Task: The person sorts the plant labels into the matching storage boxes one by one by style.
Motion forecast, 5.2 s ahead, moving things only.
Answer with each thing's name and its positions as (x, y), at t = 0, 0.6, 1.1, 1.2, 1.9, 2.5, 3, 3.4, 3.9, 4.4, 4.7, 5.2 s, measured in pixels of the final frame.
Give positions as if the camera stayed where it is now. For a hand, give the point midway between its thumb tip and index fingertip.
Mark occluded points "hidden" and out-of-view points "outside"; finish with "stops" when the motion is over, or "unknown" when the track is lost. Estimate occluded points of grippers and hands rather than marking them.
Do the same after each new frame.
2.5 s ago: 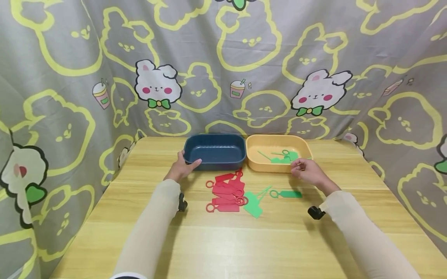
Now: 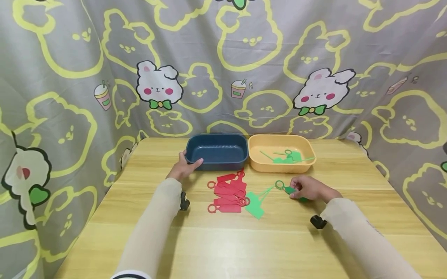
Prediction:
dark green ring-top plant label: (291, 191) (289, 183) (290, 176) (291, 175) (291, 170) (294, 165) (295, 162) (294, 162) (296, 161) (296, 160) (296, 158) (296, 155)
right hand: (293, 195) (291, 185) (290, 177) (291, 176) (293, 168) (296, 163) (297, 161) (297, 161) (299, 160) (299, 159) (300, 157) (300, 155)

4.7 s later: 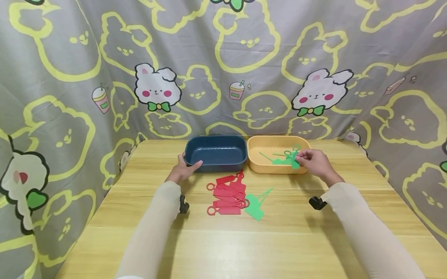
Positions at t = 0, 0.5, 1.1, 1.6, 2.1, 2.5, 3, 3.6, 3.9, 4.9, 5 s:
dark green ring-top plant label: (295, 159) (295, 156) (281, 156) stops
right hand: (299, 158) (299, 156) (301, 153) (295, 162) (286, 170) (278, 179) (268, 187) (258, 196) (253, 198) (260, 197) (260, 196)

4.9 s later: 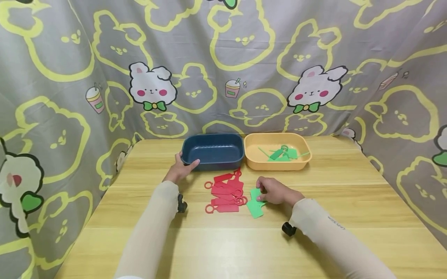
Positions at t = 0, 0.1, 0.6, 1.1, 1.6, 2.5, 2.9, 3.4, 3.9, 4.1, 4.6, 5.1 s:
light green T-shaped plant label: (256, 195) (256, 194) (256, 191) (258, 187) (261, 184) (264, 178) (266, 174) (269, 169) (271, 164) (272, 163) (276, 158) (277, 157)
right hand: (258, 195) (258, 193) (257, 187) (260, 183) (263, 180) (267, 174) (270, 170) (272, 165) (276, 161) (278, 161) stops

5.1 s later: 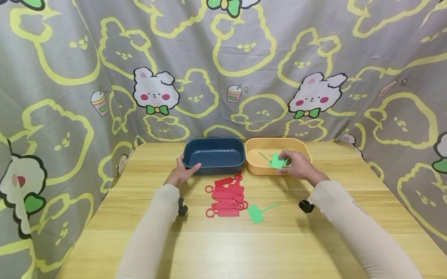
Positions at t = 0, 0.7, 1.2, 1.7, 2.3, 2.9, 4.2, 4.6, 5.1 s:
light green T-shaped plant label: (256, 214) (256, 214) (256, 214) (256, 214) (256, 213) (258, 213) (258, 205) stops
right hand: (280, 166) (279, 161) (272, 171) (266, 189) (256, 213) (259, 213) (257, 207) stops

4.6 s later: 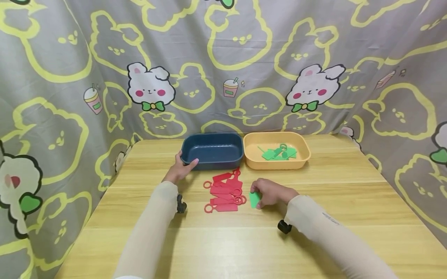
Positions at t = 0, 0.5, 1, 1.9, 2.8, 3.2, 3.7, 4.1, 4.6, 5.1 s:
light green T-shaped plant label: (256, 200) (255, 199) (254, 196) (254, 196) (252, 196) (252, 187) (254, 190) (254, 193) (257, 190) (258, 179)
right hand: (255, 202) (255, 202) (252, 198) (254, 199) (257, 198) (253, 194) (274, 195) (274, 194) (276, 193) (276, 187)

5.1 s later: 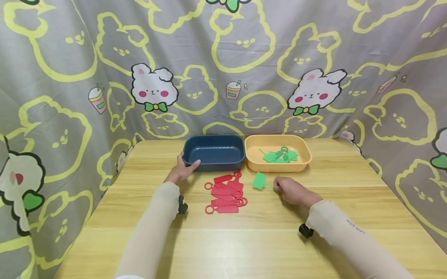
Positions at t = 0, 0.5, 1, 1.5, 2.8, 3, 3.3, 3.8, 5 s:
light green T-shaped plant label: (260, 181) (266, 166) (274, 152) (278, 147) (276, 144) (270, 155) stops
right hand: (277, 189) (282, 179) (286, 169) (289, 163) (289, 155) (290, 158) (285, 163) (264, 177) (238, 196)

